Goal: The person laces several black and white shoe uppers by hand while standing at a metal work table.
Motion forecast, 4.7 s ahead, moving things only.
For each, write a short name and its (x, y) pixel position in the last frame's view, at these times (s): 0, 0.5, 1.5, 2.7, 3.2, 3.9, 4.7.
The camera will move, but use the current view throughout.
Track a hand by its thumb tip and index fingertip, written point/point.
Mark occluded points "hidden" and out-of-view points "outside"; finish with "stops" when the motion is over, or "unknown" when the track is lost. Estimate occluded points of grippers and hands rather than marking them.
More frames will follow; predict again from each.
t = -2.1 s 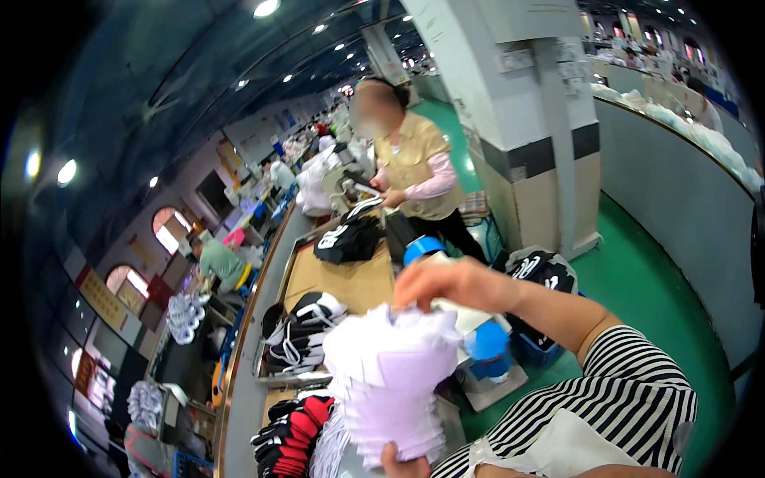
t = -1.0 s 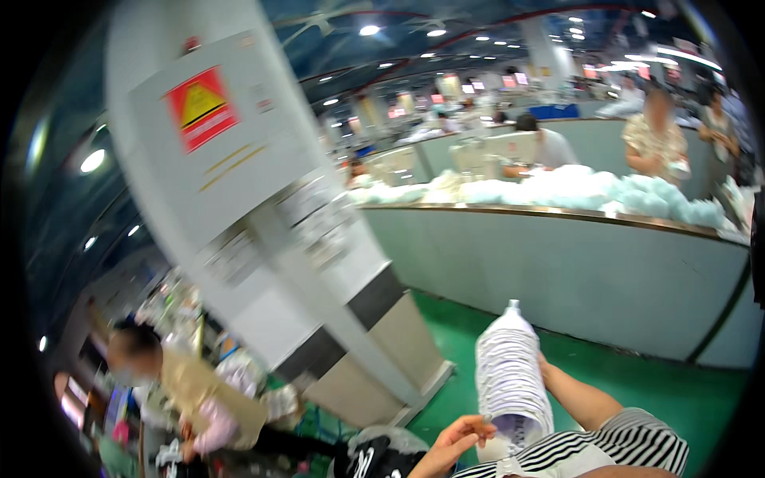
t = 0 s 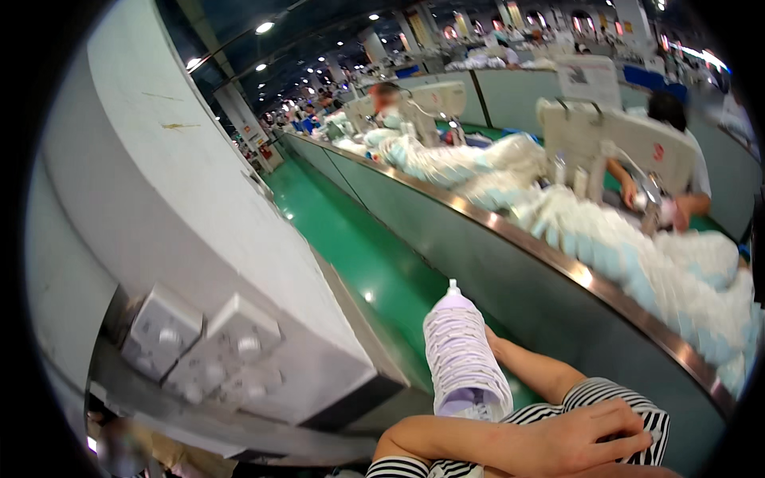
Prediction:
left hand: (612, 474)/(644, 449) (438, 222)/(486, 203) (334, 152)/(342, 144) (271, 153)/(277, 149) (255, 159)/(257, 156) (242, 167)/(243, 163) (232, 207)/(223, 213)

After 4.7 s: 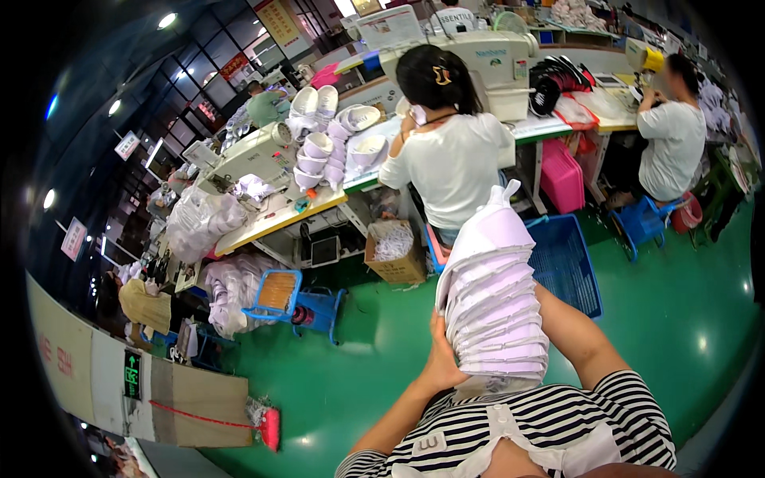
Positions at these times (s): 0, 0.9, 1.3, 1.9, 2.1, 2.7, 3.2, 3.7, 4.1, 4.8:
stack of lavender and white shoe uppers: (494, 299) (347, 238) (344, 234) (347, 215) (335, 212) (353, 100) (391, 129) (376, 135) (371, 141) (376, 130)
left hand: (485, 360)/(441, 311) (349, 267)/(320, 235) (299, 178)/(307, 181) (318, 178)/(329, 185) (293, 189)/(305, 190) (338, 146)/(318, 135) (379, 161)/(362, 150) (362, 155)/(351, 145) (365, 167)/(361, 152) (342, 230)/(339, 217)

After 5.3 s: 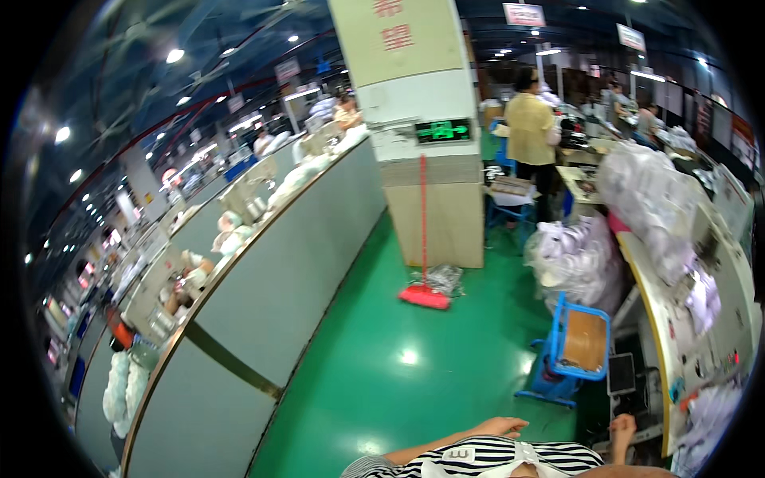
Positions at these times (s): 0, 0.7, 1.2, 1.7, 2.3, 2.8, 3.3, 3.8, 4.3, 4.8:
left hand: (516, 436)/(525, 424) (313, 418)/(314, 425) (306, 298)/(305, 301) (317, 266)/(319, 268) (362, 209)/(364, 211) (374, 184)/(375, 185) (393, 168)/(394, 170) (418, 159)/(420, 161) (441, 146)/(441, 148) (483, 133)/(480, 137)
right hand: (619, 419)/(619, 419) (461, 294)/(463, 296) (396, 302)/(397, 305) (389, 252)/(389, 255) (364, 196)/(366, 198) (354, 156)/(355, 157) (371, 141)/(369, 141) (398, 131)/(398, 131) (444, 124)/(444, 124) (484, 125)/(486, 127)

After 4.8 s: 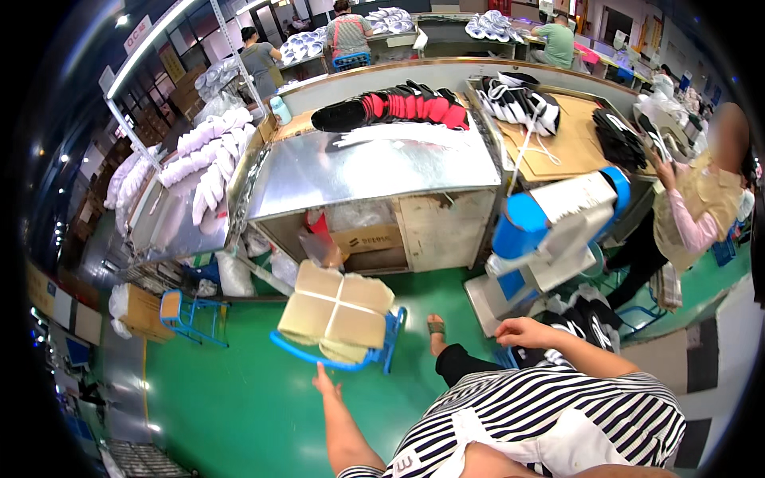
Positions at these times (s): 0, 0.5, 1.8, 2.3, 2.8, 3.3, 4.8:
small stack of black and red shoe uppers: (347, 115) (347, 115) (348, 121) (329, 122) (322, 126) stops
black and white shoe upper: hidden hidden hidden hidden (308, 156) (298, 154) (330, 163)
left hand: (319, 363)/(317, 375) (343, 357)/(349, 365) (344, 118)/(346, 113) (319, 120)/(322, 106) (337, 152)/(329, 142) (321, 135)/(322, 136) (385, 149)/(386, 133)
right hand: (501, 342)/(496, 338) (439, 185)/(435, 187) (417, 189)/(413, 179) (417, 184)/(411, 173) (378, 128)/(380, 127) (365, 121)/(368, 120) (464, 104)/(468, 101)

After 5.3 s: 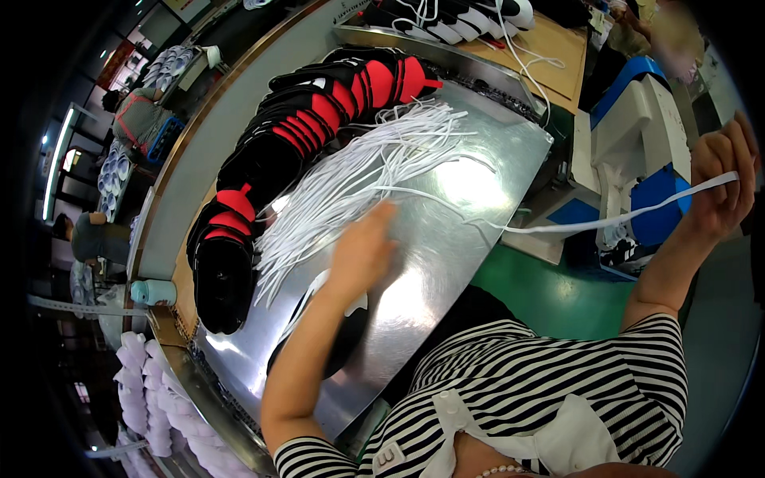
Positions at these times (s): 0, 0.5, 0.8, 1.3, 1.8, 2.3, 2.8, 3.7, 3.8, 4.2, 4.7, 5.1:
black and white shoe upper: (329, 329) (329, 329) (329, 329) (314, 344) (319, 333) (314, 338) (316, 346) (325, 357) (322, 353) (319, 343) (308, 336) (235, 319)
white shoelace: (574, 227) (543, 290) (534, 305) (373, 326) (367, 331) (351, 344) (369, 341) (386, 353) (372, 345) (370, 342) (363, 335) (332, 308)
small metal hand tool: hidden hidden hidden (355, 294) (352, 300) (367, 312) (369, 318) (360, 287) (359, 283) (355, 271) (372, 293) (468, 342)
left hand: (391, 246)/(390, 204) (404, 178)/(403, 180) (355, 285)/(337, 258) (335, 353)/(322, 346) (303, 319)/(336, 309) (328, 325)/(345, 316) (336, 332)/(348, 326) (354, 343)/(338, 331) (340, 342)/(358, 333) (334, 334)/(349, 336) (332, 344)/(322, 340) (252, 337)/(240, 332)

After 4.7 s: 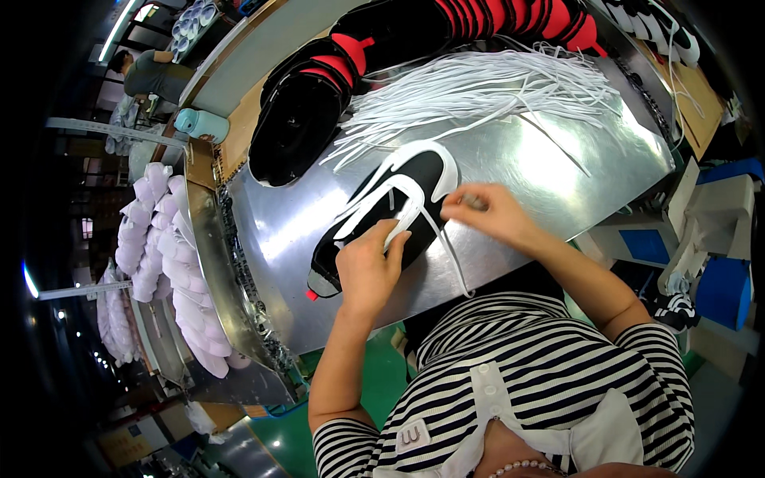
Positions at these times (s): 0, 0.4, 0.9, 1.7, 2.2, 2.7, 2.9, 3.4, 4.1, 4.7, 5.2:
black and white shoe upper: (385, 215) (318, 156) (414, 223) (422, 213) (429, 217) (411, 225) (405, 226) (412, 226) (422, 213) (434, 197) (426, 216)
white shoelace: (445, 241) (416, 199) (468, 240) (454, 206) (451, 197) (473, 268) (462, 273) (460, 268) (347, 233) (464, 197) (458, 223)
small metal hand tool: (475, 202) (534, 302) (465, 188) hidden hidden (496, 179) (497, 184) (500, 183) (502, 171) (486, 173) (466, 195)
left hand: (405, 236)/(395, 227) (328, 186)/(314, 175) (427, 237)/(421, 220) (438, 211)/(424, 221) (435, 231)/(442, 220) (420, 251)/(427, 254) (439, 235)/(439, 246) (424, 230)/(424, 231) (273, 266)/(274, 269) (424, 205)/(408, 182) (426, 199)/(428, 214)
right hand: (446, 215)/(452, 212) (528, 308)/(534, 300) (443, 200)/(443, 192) (465, 231)/(473, 225) (470, 238)/(467, 223) (468, 204)/(476, 166) (465, 207)/(472, 169) (472, 200)/(480, 174) (482, 184)/(493, 168) (460, 185)/(458, 183) (445, 206)/(449, 182)

